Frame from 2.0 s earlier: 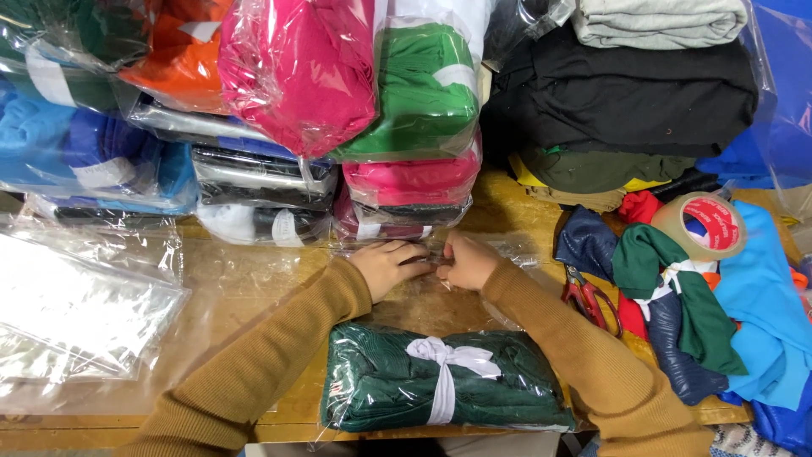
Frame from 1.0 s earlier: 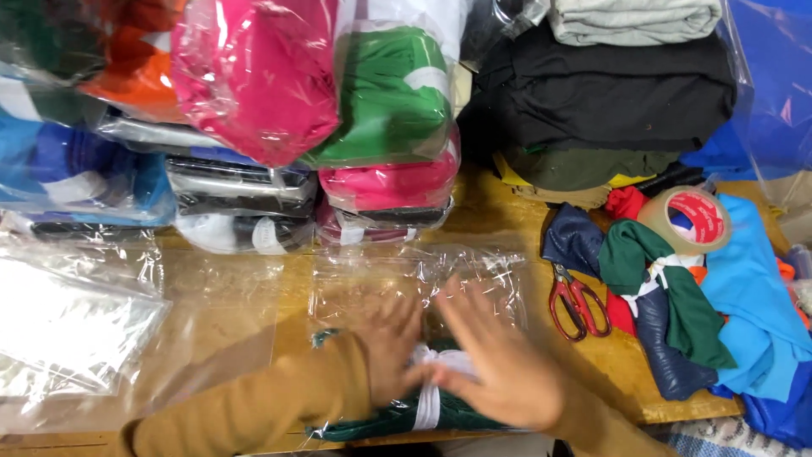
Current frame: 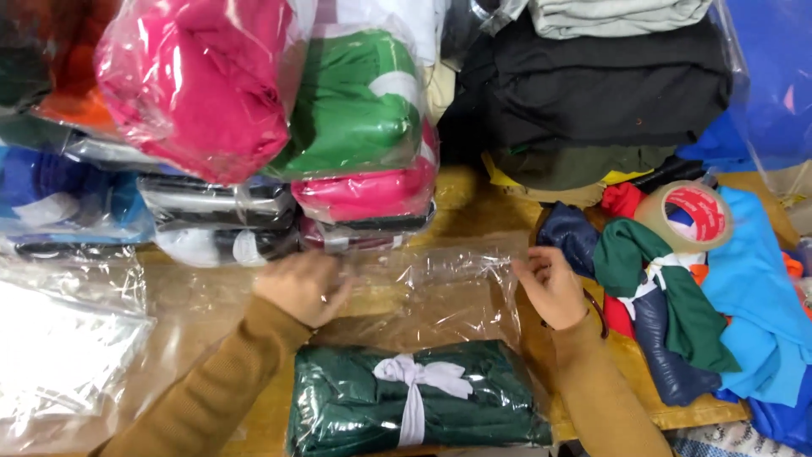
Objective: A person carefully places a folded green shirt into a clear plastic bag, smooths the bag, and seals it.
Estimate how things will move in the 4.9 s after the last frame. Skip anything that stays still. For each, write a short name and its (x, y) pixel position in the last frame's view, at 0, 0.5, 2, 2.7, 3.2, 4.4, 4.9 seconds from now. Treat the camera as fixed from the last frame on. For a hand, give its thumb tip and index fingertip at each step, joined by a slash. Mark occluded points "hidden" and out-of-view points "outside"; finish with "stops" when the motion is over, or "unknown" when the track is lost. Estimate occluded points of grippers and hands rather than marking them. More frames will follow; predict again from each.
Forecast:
left hand: (353, 278)/(331, 276) (317, 281)/(299, 287) (405, 278)/(393, 279) (412, 271)/(400, 273) (408, 285)/(391, 269) (407, 288)/(407, 263) (406, 288)/(406, 264)
right hand: (514, 266)/(530, 255) (514, 256)/(512, 260) (432, 289)/(430, 285) (432, 290)/(430, 287) (421, 286)/(414, 288) stops

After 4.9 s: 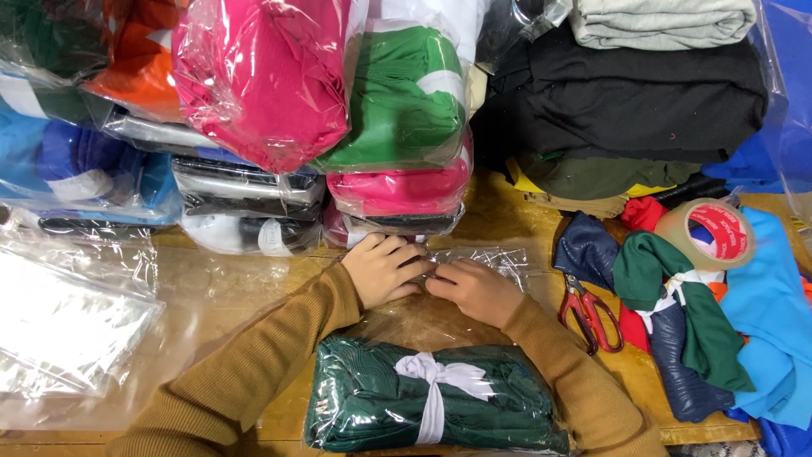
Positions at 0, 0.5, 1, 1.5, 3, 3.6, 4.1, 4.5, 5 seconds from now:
right hand: (441, 285)/(426, 287) (443, 285)/(428, 286) (436, 291)/(433, 292) (443, 288)/(431, 289) (445, 290)/(434, 294) (453, 285)/(443, 294) (461, 278)/(442, 288) (456, 285)/(442, 283) (454, 287)/(434, 280)

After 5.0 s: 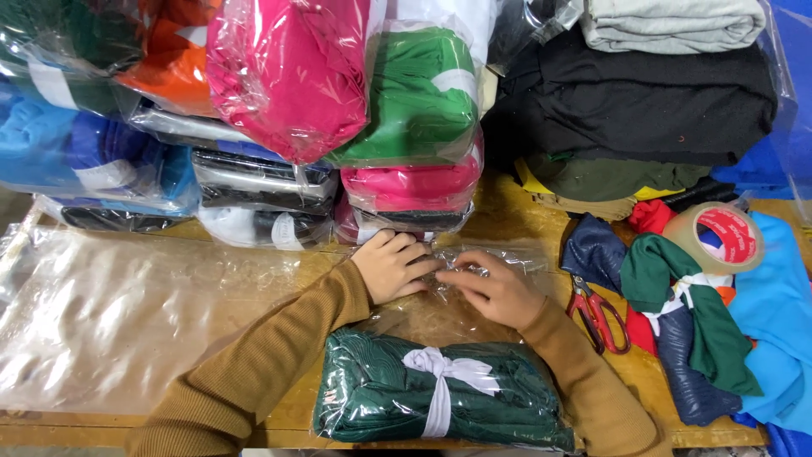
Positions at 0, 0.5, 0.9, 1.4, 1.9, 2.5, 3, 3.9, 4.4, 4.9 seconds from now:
left hand: (434, 288)/(436, 263) (434, 288)/(436, 262) (434, 289)/(439, 261) (437, 285)/(437, 262) (426, 314)/(438, 310) (426, 320)/(439, 313) (439, 305)/(441, 283) (446, 270)/(434, 261) (443, 264)/(429, 271) (452, 273)/(435, 274)
right hand: (461, 285)/(442, 277) (460, 285)/(452, 288) (463, 281)/(455, 287) (464, 278)/(457, 282) (461, 278)/(454, 282) (465, 277)/(458, 283) (462, 286)/(473, 268) (466, 278)/(463, 239) (463, 283)/(458, 264) (463, 274)/(459, 278)

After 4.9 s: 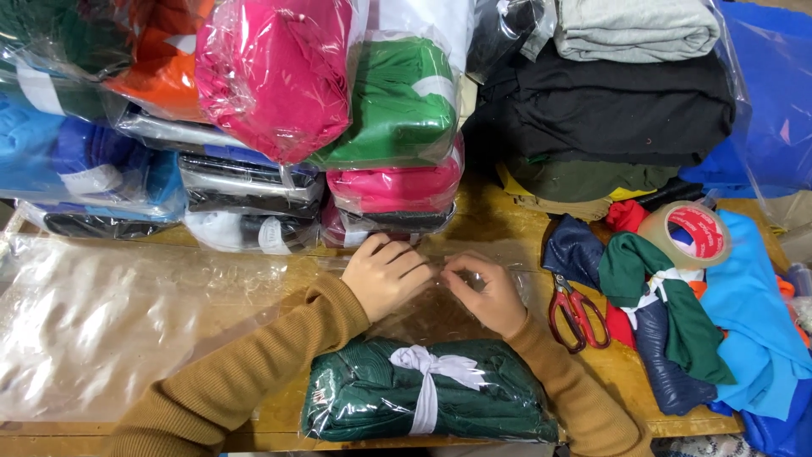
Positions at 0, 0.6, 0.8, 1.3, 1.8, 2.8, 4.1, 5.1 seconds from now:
right hand: (449, 274)/(445, 277) (451, 268)/(454, 277) (454, 266)/(456, 277) (457, 264)/(461, 276) (459, 262)/(463, 273) (463, 258)/(464, 269) (467, 255)/(469, 268) (474, 248)/(475, 259)

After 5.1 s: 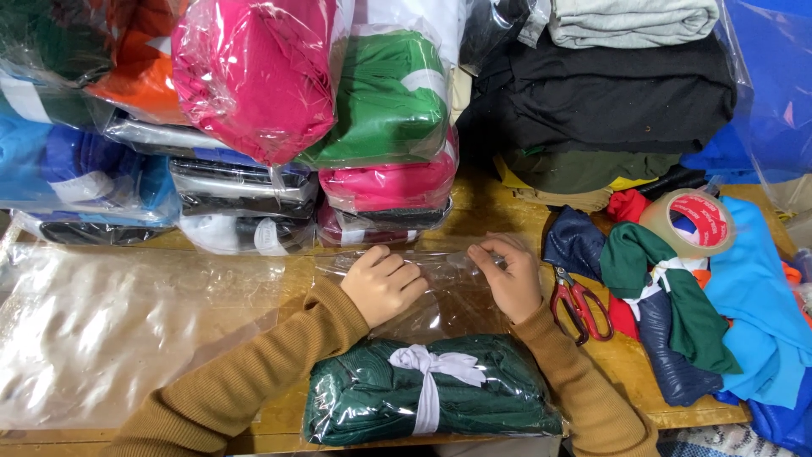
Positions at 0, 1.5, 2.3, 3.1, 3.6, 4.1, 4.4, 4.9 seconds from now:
left hand: (429, 274)/(413, 287) (413, 265)/(412, 284) (424, 259)/(413, 255) (357, 286)/(341, 287) (407, 387)/(440, 347) (394, 346)/(406, 303) (382, 303)/(384, 283) (391, 306)/(396, 301)
right hand: (473, 244)/(474, 255) (676, 234)/(677, 233) (494, 300)/(507, 236) (528, 262)/(519, 275) (472, 360)/(454, 359) (485, 289)/(479, 283) (514, 276)/(533, 270) (491, 298)/(484, 295)

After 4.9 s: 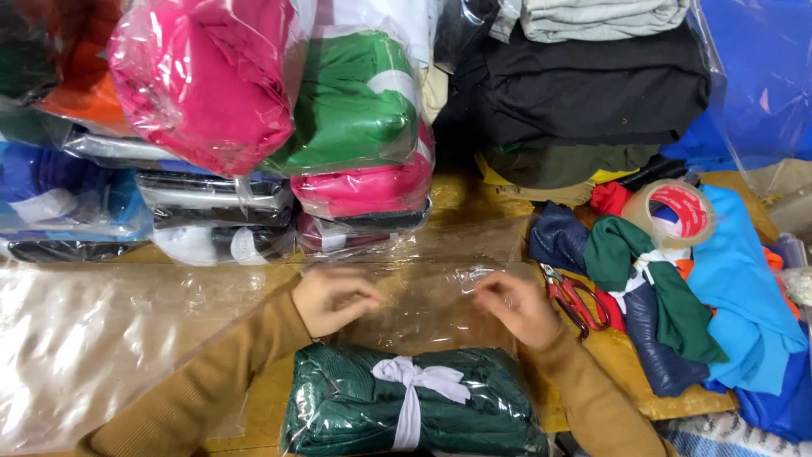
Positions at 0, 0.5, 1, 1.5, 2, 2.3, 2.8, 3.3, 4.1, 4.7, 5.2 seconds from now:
left hand: (377, 308)/(382, 303) (390, 287)/(404, 267) (337, 271)/(335, 267) (320, 244)/(315, 243) (325, 248)/(313, 240) (320, 245)/(315, 244) (282, 247)/(306, 227) (318, 238)/(309, 227) (324, 242)/(322, 234) (319, 249)/(310, 231) (317, 252)/(319, 239)
right hand: (478, 295)/(471, 293) (448, 294)/(431, 270) (511, 253)/(533, 219) (502, 227)/(520, 202) (517, 226)/(512, 216) (524, 231)/(523, 221) (545, 228)/(514, 231) (514, 243)/(517, 219) (491, 253)/(490, 226) (499, 252)/(499, 237) (510, 249)/(505, 241)

